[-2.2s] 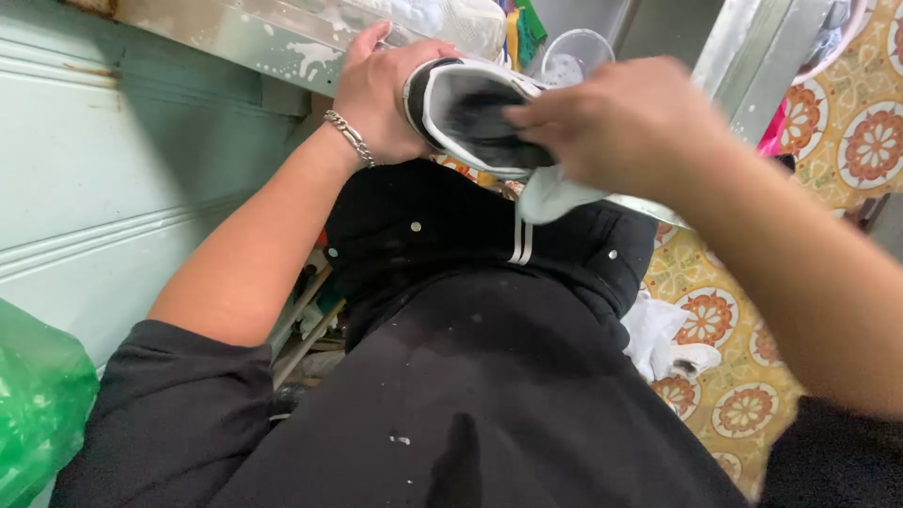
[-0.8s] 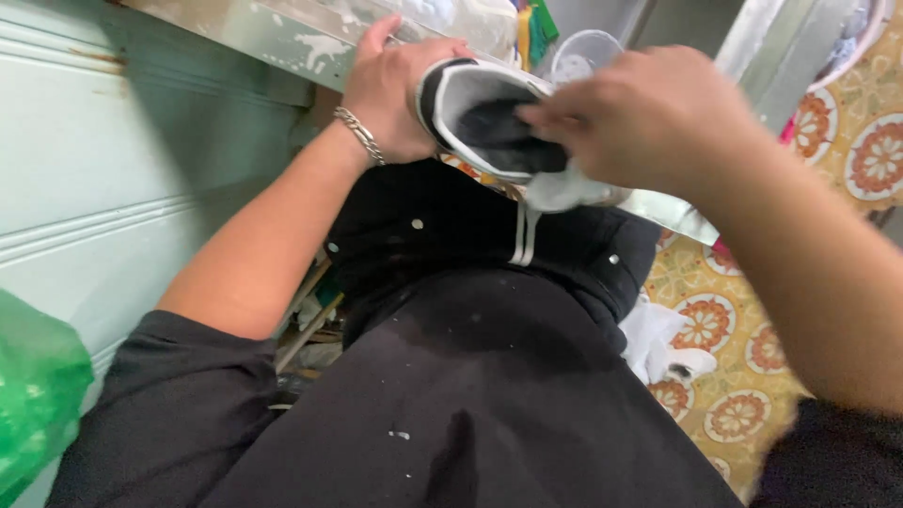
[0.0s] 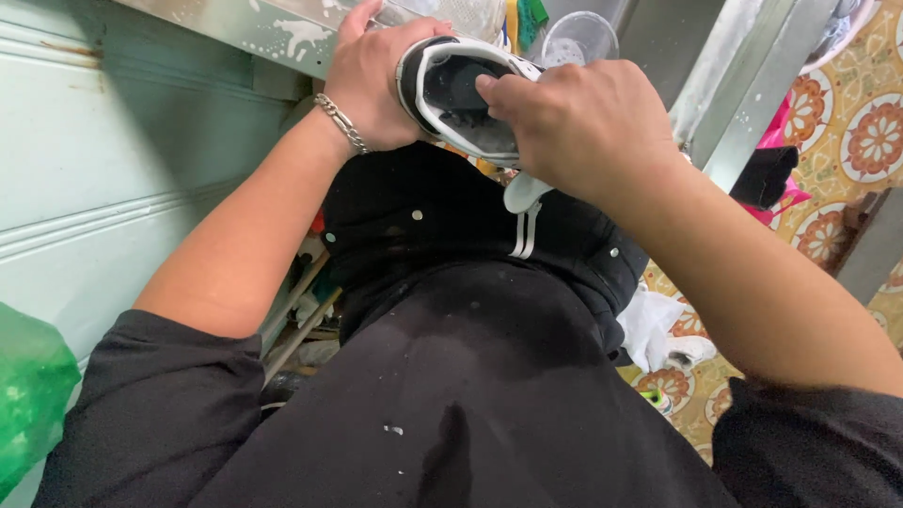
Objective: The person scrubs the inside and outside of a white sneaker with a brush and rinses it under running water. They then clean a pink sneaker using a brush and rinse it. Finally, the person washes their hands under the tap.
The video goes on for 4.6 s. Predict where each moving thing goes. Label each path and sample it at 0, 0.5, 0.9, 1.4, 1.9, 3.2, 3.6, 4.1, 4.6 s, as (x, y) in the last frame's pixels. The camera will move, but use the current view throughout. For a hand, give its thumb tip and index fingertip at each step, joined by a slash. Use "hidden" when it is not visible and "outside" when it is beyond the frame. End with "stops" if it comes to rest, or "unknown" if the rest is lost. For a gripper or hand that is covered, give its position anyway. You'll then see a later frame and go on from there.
white sneaker with black stripes: (480, 102) (483, 102) (493, 105) (487, 105) (502, 101) outside outside outside outside
black scrub brush: (473, 90) (480, 90) (494, 99) (478, 97) (642, 22) (578, 57) stops
left hand: (450, 116)/(457, 49) (443, 124)/(455, 51) (451, 106)/(458, 66) (446, 107)/(460, 61) (445, 109)/(445, 41) outside outside outside outside
right hand: (518, 113)/(491, 93) (519, 118)/(499, 98) (537, 130)/(513, 103) (503, 122)/(495, 106) (687, 74)/(671, 29) outside outside outside outside

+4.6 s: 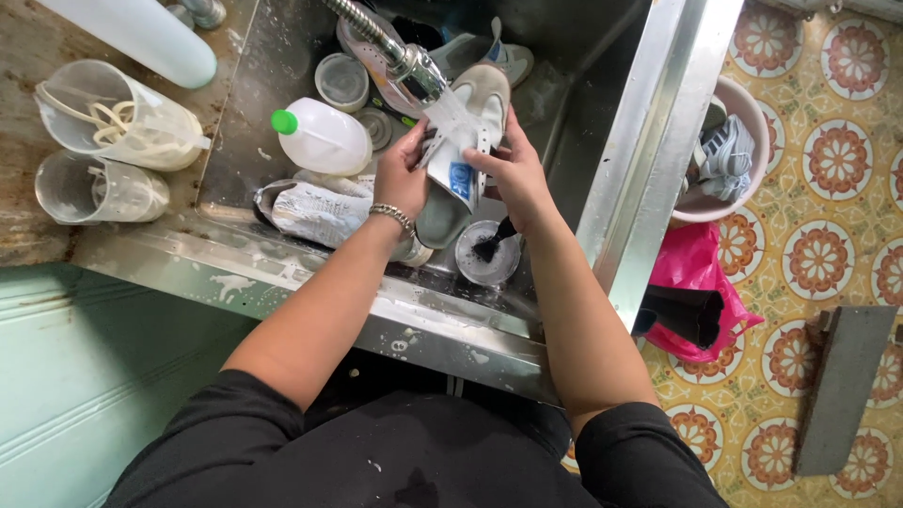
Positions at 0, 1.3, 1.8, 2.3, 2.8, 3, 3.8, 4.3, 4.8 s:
white sneaker with black stripes: (463, 152) (383, 145) (360, 151) (359, 157) (464, 232) (467, 235) (468, 238) (470, 231) (456, 212)
green scrub brush: (451, 215) (451, 215) (470, 184) (496, 140) (495, 192) (488, 201) (464, 203) (482, 178) (526, 131)
left hand: (448, 152)/(428, 118) (347, 113)/(337, 102) (279, 80)/(349, 74) (292, 84)/(347, 85) (441, 145)/(502, 170) (459, 143)/(505, 175) (460, 130)/(492, 156) (459, 131)/(484, 185) (439, 121)/(485, 164)
right hand: (464, 152)/(510, 103) (461, 174)/(459, 172) (447, 167)/(449, 161) (497, 137)/(484, 121) (529, 164)/(507, 176) (522, 162)/(515, 183) (469, 175)/(482, 189) (502, 138)/(510, 167) (536, 98)/(546, 126)

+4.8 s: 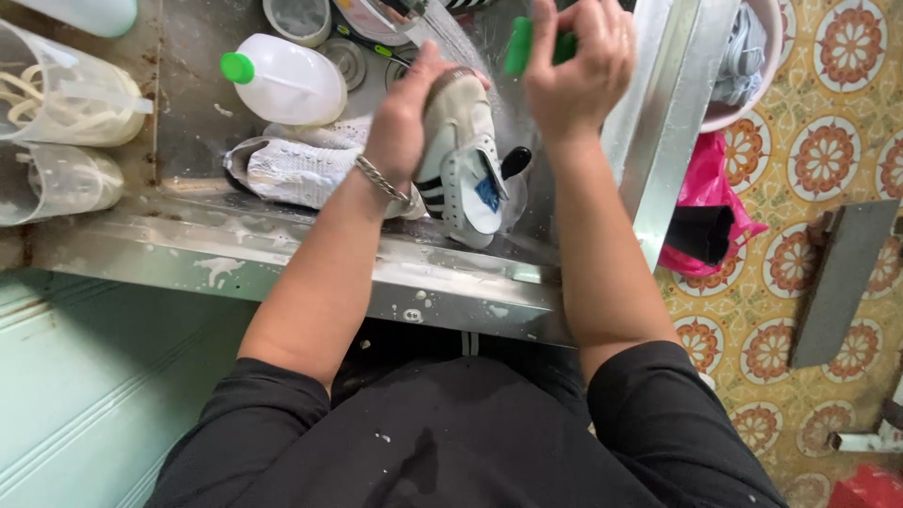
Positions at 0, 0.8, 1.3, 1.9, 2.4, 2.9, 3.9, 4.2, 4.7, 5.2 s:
white sneaker with black stripes: (459, 158) (449, 131) (463, 89) (461, 97) (472, 89) (483, 39) (515, 49) (549, 33) (505, 60) (494, 111)
green scrub brush: (533, 47) hidden hidden hidden hidden (485, 137) stops
left hand: (428, 45)/(486, 94) (390, 30)/(418, 31) (452, 51)/(442, 45) (441, 75)/(428, 85) (426, 91)/(426, 79) (442, 73)/outside (414, 47)/(408, 70) (426, 65)/(426, 74) (432, 48)/(439, 40) (454, 70)/(398, 51)
right hand: (542, 2)/(556, 38) (453, 95)/(444, 71) (477, 39)/(464, 31) (439, 107)/(466, 61) (465, 97)/(482, 51) (497, 63)/(509, 6) (523, 44)/(535, 44) (549, 32)/(589, 6) (499, 90)/(544, 56) (578, 116)/(517, 117)

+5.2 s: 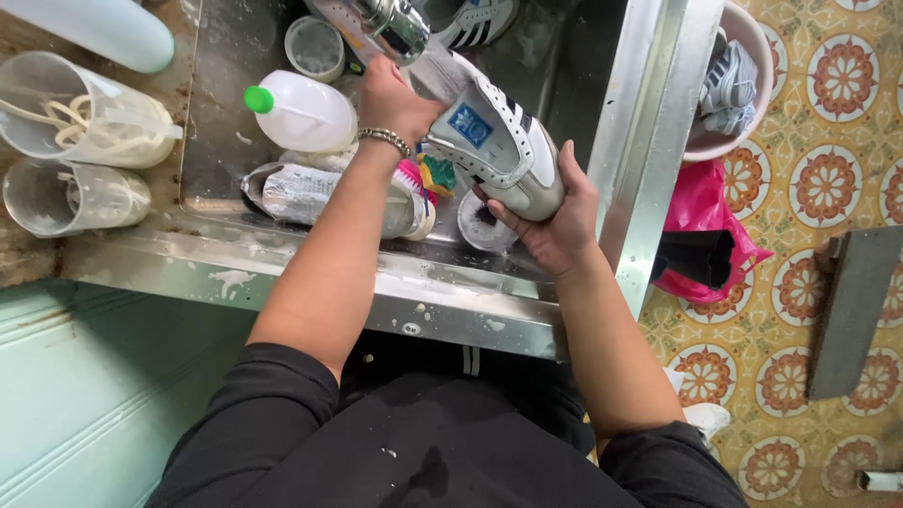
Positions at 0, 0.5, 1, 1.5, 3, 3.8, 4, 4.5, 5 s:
white sneaker with black stripes: (491, 138) (506, 143) (484, 140) (726, 119) (742, 53) hidden hidden hidden hidden
small clear measuring cup: (76, 198) (76, 198) (76, 198) (76, 198) (76, 198) (76, 198) (76, 198) (76, 197) (68, 237)
grey-white shoelaces: (90, 196) (90, 196) (90, 196) (90, 196) (90, 196) (90, 196) (90, 196) (76, 197) (58, 240)
left hand: (455, 102)/(404, 86) (454, 120)/(430, 120) (469, 147)/(454, 139) (549, 126)/(537, 84) (653, 135)/(576, 81) (236, 218)/(232, 211) (88, 245)/(18, 255) (131, 209)/(57, 246) (116, 251)/(91, 286)
right hand: (566, 141)/(511, 143) (581, 144)/(528, 157) (479, 234)/(515, 156) (710, 221)/(702, 199) (666, 204)/(675, 184) (483, 92)/(490, 70) (464, 89)/(467, 84) (469, 125)/(468, 115) (437, 188)/(423, 194)

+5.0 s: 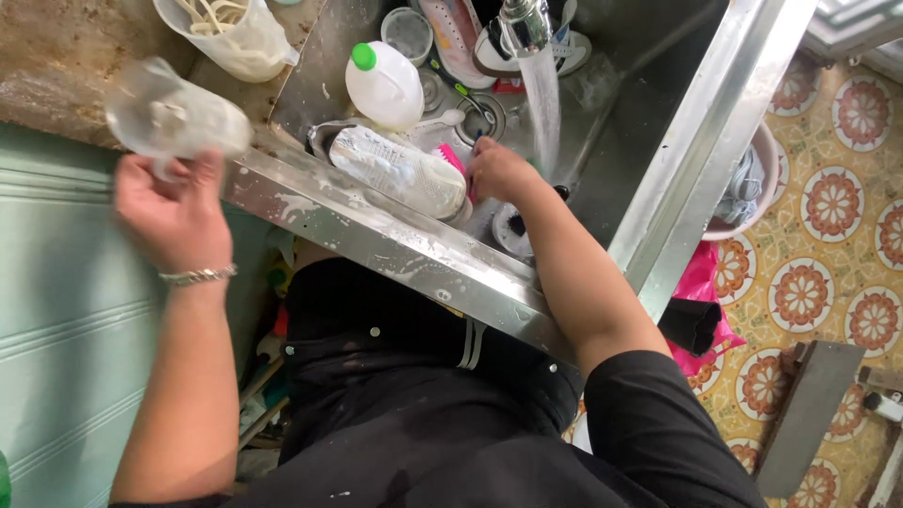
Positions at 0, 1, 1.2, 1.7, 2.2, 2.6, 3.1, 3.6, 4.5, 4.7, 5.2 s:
small clear measuring cup: (176, 119) (493, 131) (497, 127) (506, 112) (508, 120) (519, 125) (502, 124) (506, 129) (493, 125) (492, 122) (381, 96)
grey-white shoelaces: (169, 117) (497, 130) (499, 127) (508, 113) (512, 127) (523, 131) (505, 121) (514, 127) (508, 155) stops
thin blue paintbrush: (480, 138) (574, 168) (576, 157) (602, 148) (664, 161) (546, 161) (529, 158) (564, 168) (590, 168) (580, 168) (577, 161)
left hand: (214, 144)/(177, 171) (488, 163)/(467, 149) (492, 154)/(472, 142) (503, 144)/(479, 131) (496, 149)/(486, 137) (504, 154)/(492, 142) (490, 153)/(483, 141) (490, 157)/(484, 141) (483, 155)/(474, 141) (484, 154)/(469, 140) (380, 143)/(350, 124)
right hand: (485, 188)/(470, 190) (603, 166)/(603, 178) (625, 153)/(626, 162) (672, 165)/(673, 173) (733, 188)/(732, 195) (564, 161)/(553, 166) (530, 191)/(519, 189) (584, 170)/(580, 177) (608, 169)/(598, 176) (604, 165)/(600, 174) (601, 156)/(603, 164)

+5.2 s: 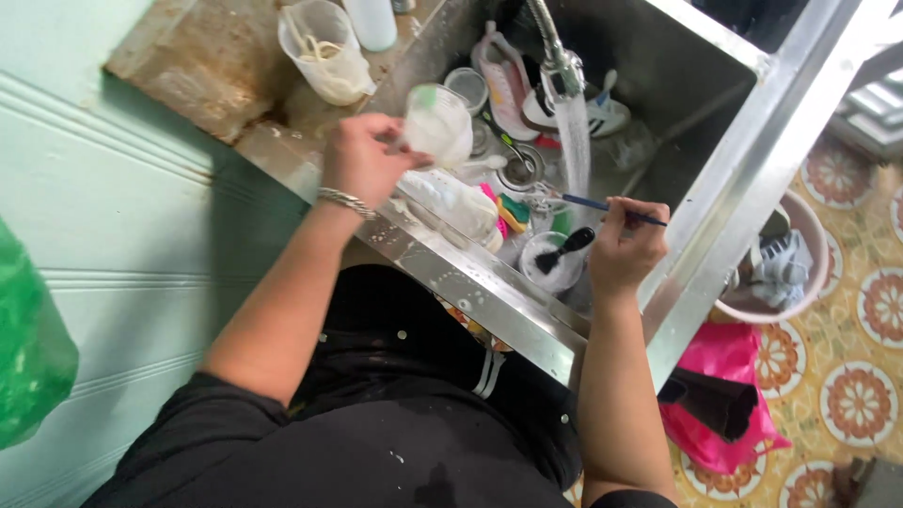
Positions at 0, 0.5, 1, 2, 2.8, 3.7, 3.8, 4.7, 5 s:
small clear measuring cup: (437, 127) (279, 59) (288, 32) (272, 83) (282, 102) stops
thin blue paintbrush: (604, 206) (600, 206) (599, 206) (596, 207) hidden hidden hidden hidden (590, 106)
left hand: (430, 163)/(409, 144) (292, 85)/(252, 81) (287, 55)/(244, 28) (290, 111)/(262, 119) (307, 136)/(257, 143) (504, 97)/(504, 91) (503, 96)/(504, 90) (513, 88)/(517, 83) (499, 94)/(501, 87)
right hand: (623, 198)/(624, 205) (616, 197)/(623, 204) (612, 197)/(620, 203) (604, 204)/(605, 205) (609, 194)/(616, 188) (619, 129)/(631, 107) (607, 113)/(625, 76) (581, 61)/(559, 57) (496, 93)/(500, 55)

